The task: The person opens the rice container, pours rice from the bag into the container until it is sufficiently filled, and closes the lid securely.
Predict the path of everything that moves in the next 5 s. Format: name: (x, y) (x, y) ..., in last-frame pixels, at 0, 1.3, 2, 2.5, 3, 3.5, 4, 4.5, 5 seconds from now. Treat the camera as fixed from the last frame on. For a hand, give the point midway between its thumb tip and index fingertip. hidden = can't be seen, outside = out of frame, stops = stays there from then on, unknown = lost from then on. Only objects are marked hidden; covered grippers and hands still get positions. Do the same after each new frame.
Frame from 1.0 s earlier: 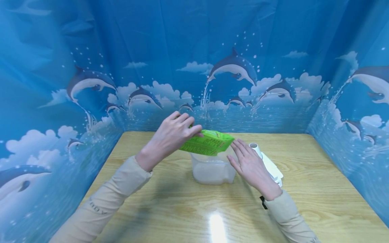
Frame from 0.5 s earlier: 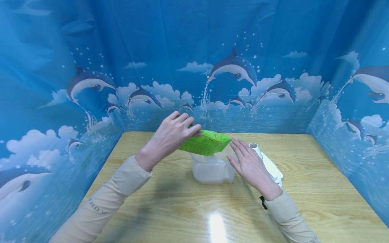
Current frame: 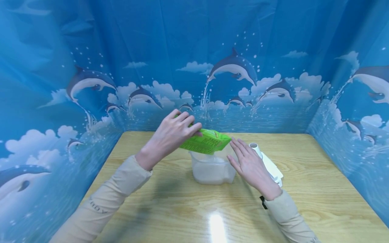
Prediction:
green rice bag: (202, 140) (200, 138) (192, 134) (174, 136) (170, 148) (168, 157) (165, 158) stops
left hand: (197, 131) (192, 129) (174, 129) (160, 135) (156, 147) (157, 156) (156, 153) (170, 143) (198, 145)

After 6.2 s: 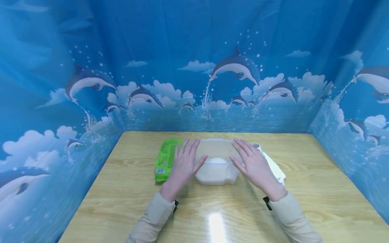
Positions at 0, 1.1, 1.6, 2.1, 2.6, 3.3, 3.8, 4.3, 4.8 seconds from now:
clear plastic rice container: (216, 162) (215, 176) stops
white lid with cone spout: (271, 165) (258, 164) (258, 160) (260, 152) (262, 144) (244, 141) (227, 147) (218, 147) (213, 149)
right hand: (232, 150) (266, 165) (268, 160) (272, 153) (274, 144) (258, 140) (240, 143) (231, 144) (223, 143)

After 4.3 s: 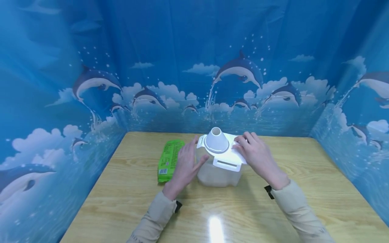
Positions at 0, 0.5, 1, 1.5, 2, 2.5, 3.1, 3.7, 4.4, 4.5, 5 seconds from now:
left hand: (202, 145) (199, 144) (200, 145) (202, 146) (199, 144) (196, 151) (201, 152) (203, 153) (204, 150) stops
right hand: (234, 146) (227, 145) (224, 148) (224, 148) (227, 150) stops

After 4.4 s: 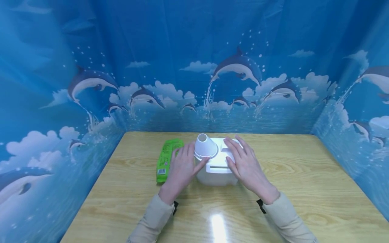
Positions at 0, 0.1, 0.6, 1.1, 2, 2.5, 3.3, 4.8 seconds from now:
clear plastic rice container: (217, 177) (217, 177) (217, 177) (217, 177) (217, 177) (218, 177) (220, 177) (224, 181)
left hand: (202, 149) (201, 149) (201, 150) (201, 149) (202, 149) (201, 152) (202, 150) (210, 155)

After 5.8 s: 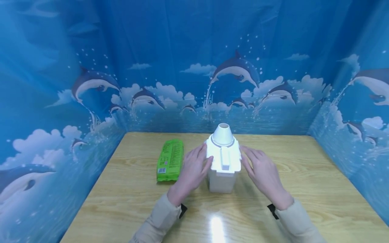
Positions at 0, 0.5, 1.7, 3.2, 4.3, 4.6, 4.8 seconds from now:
left hand: (209, 150) (210, 157) (210, 159) (213, 153) stops
right hand: (241, 152) (238, 149) (238, 148) (241, 155) (239, 160) stops

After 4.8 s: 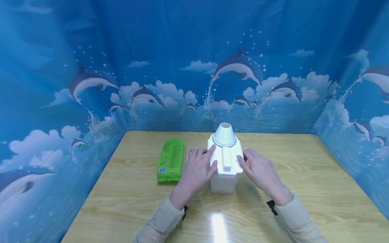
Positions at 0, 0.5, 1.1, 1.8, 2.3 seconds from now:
clear plastic rice container: (223, 183) (223, 183) (222, 182) (218, 169) (216, 160)
white lid with cone spout: (226, 151) (226, 151) (225, 150) (220, 139) (218, 130)
left hand: (215, 153) (218, 160) (218, 163) (213, 149) (212, 140)
right hand: (240, 160) (237, 159) (234, 164) (229, 152) (227, 142)

